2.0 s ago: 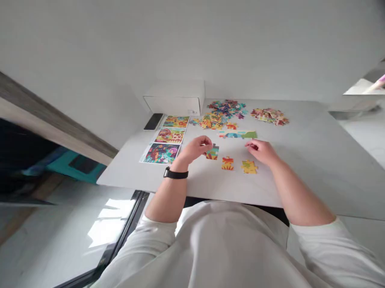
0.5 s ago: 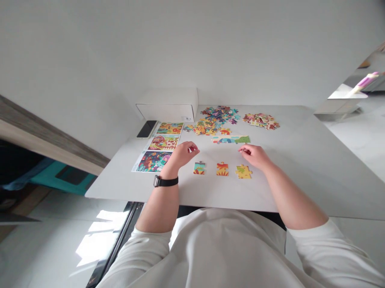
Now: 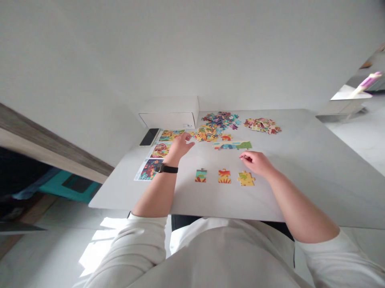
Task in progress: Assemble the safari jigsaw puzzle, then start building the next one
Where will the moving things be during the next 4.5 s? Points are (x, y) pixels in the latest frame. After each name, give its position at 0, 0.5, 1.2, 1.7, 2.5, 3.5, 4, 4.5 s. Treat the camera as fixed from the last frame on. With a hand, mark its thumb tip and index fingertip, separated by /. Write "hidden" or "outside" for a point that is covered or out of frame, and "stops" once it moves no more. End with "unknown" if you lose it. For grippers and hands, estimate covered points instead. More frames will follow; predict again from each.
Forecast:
green puzzle piece with tree branches: hidden hidden hidden hidden hidden hidden (229, 152) (236, 156)
left hand: (193, 144)/(192, 139) (201, 142)/(197, 130) (191, 131)/(187, 129) (191, 134)/(191, 132) (200, 136)/(201, 133) (206, 128)/(206, 125) (228, 154)/(223, 147) (231, 155)/(226, 153)
right hand: (241, 160)/(239, 161) (243, 159)/(241, 160) (242, 159)/(240, 160) (241, 160)/(239, 161) (242, 160)/(239, 161) (242, 159)/(239, 161) (239, 156)/(237, 150) (240, 154)/(240, 149)

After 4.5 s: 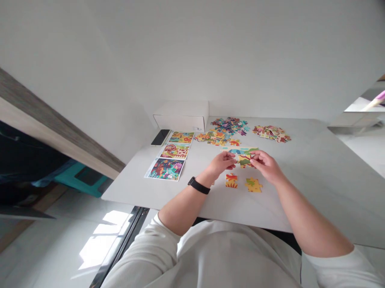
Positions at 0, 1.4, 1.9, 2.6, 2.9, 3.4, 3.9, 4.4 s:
green puzzle piece with tree branches: (244, 161) (252, 162) (259, 159) (255, 159) (256, 158) (256, 158) (256, 158) (259, 165)
left hand: (240, 160)/(234, 157) (241, 161)/(235, 156) (240, 158)/(238, 158) (240, 156)/(239, 159) (240, 157)/(239, 159) stops
right hand: (249, 159)/(248, 154) (252, 160)/(255, 161) (262, 158)/(263, 155) (258, 159)/(255, 156) (256, 161)/(253, 157) (259, 161)/(253, 157) (258, 162)/(256, 155) (262, 169)/(257, 163)

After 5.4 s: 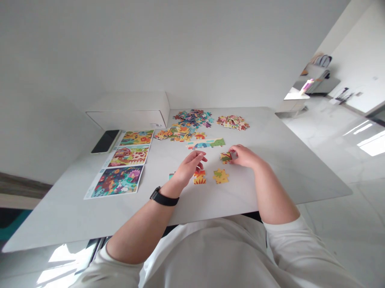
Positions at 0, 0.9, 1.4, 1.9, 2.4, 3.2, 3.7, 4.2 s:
orange and yellow corner puzzle piece: hidden hidden hidden hidden hidden hidden (188, 128) (234, 142)
left hand: (205, 154)/(206, 156) (207, 157)/(206, 156) (215, 174)/(216, 167) (215, 185)/(218, 175) (217, 185)/(218, 175) (210, 174)/(206, 173) (206, 172)/(206, 170) (214, 180)/(215, 174)
right hand: (230, 163)/(227, 154) (227, 153)/(224, 150) (227, 157)/(224, 152) (226, 160)/(223, 157) (224, 150)/(221, 148) (183, 135)/(185, 132) (187, 132)/(188, 130) (236, 149)/(234, 143)

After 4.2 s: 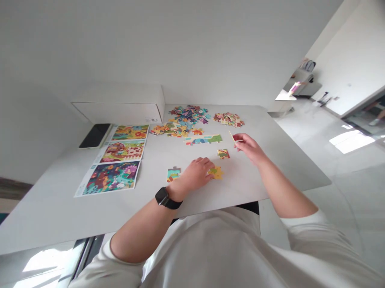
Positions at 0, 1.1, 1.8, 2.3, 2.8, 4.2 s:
red and yellow puzzle piece: (200, 173) (200, 173) (200, 173) (200, 173) (191, 178) (187, 181)
yellow puzzle piece with green leaf: (215, 172) (205, 175) stops
orange and yellow corner puzzle piece: (233, 138) (227, 168) (229, 171) (230, 172) hidden (227, 172)
left hand: (212, 175)/(214, 170) (203, 181)/(207, 169) (207, 174)/(208, 167) (185, 157)/(184, 153) (190, 188)/(189, 173) (183, 187)/(187, 169)
right hand: (234, 145)/(232, 139) (234, 173)/(228, 168) (236, 174)/(229, 171) (231, 175)/(229, 171) (214, 177)/(209, 173) (217, 171)/(214, 168)

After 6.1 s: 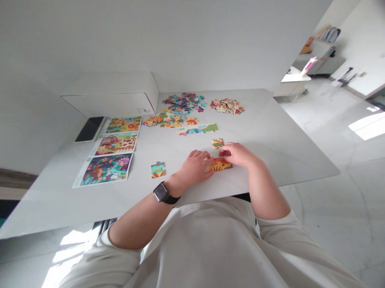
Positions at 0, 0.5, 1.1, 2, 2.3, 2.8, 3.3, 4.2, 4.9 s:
teal puzzle piece with green bush: (158, 170) (158, 170) (158, 170) (158, 170) (158, 170) (158, 170) (158, 170) (158, 170) (168, 174)
left hand: (212, 171)/(214, 164) (215, 170)/(215, 165) (214, 170)/(216, 160) (193, 173)/(193, 161) (201, 174)/(202, 162) (202, 173)/(204, 159) (203, 173)/(206, 168) (153, 137)/(153, 132) (169, 175)/(170, 168)
right hand: (224, 157)/(220, 157) (223, 157)/(220, 157) (223, 157)/(219, 155) (218, 157)/(215, 155) (218, 157)/(216, 156) (218, 158)/(215, 156) (219, 159)/(215, 157) (224, 144)/(222, 143) (222, 147)/(219, 146)

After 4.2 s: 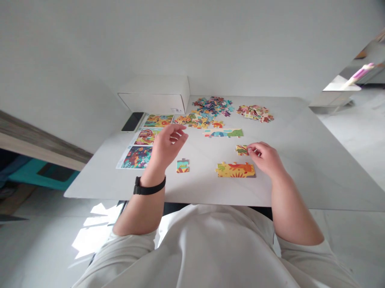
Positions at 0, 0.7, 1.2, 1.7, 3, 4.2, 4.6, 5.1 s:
teal puzzle piece with green bush: (183, 166) (192, 171) stops
left hand: (186, 135)/(186, 130) (192, 172)/(193, 166) (192, 142)/(192, 143) (199, 143)/(201, 143) (204, 150)/(206, 149) (207, 154)/(209, 154) stops
right hand: (249, 151)/(247, 150) (246, 153)/(243, 152) (246, 153)/(243, 153) (246, 151)/(242, 150) (259, 127)/(259, 121) (196, 126)/(190, 123) (190, 130)/(188, 120) (193, 128)/(191, 119)

